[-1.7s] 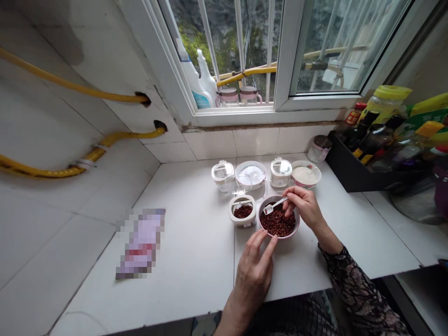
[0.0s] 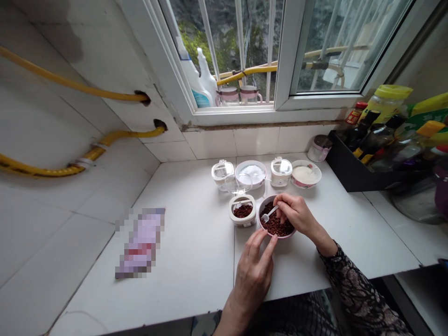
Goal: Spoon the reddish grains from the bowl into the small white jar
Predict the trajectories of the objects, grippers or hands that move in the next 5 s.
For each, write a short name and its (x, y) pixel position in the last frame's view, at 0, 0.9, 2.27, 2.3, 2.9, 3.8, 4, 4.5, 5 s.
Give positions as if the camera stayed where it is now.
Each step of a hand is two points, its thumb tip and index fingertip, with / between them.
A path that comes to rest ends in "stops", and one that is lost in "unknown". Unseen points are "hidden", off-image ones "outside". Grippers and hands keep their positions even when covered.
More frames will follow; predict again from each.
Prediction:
small white plastic spoon: (271, 213) (270, 199) (272, 207) (273, 206) (270, 213) (266, 199) (250, 206) (275, 205) (272, 209)
right hand: (278, 203)/(275, 208) (282, 190)/(281, 193) (280, 197)/(276, 201) (280, 196)/(277, 200) (276, 203)/(274, 207) (279, 191)/(276, 194) (265, 207)/(258, 207) (281, 197)/(277, 202) (279, 199)/(276, 204)

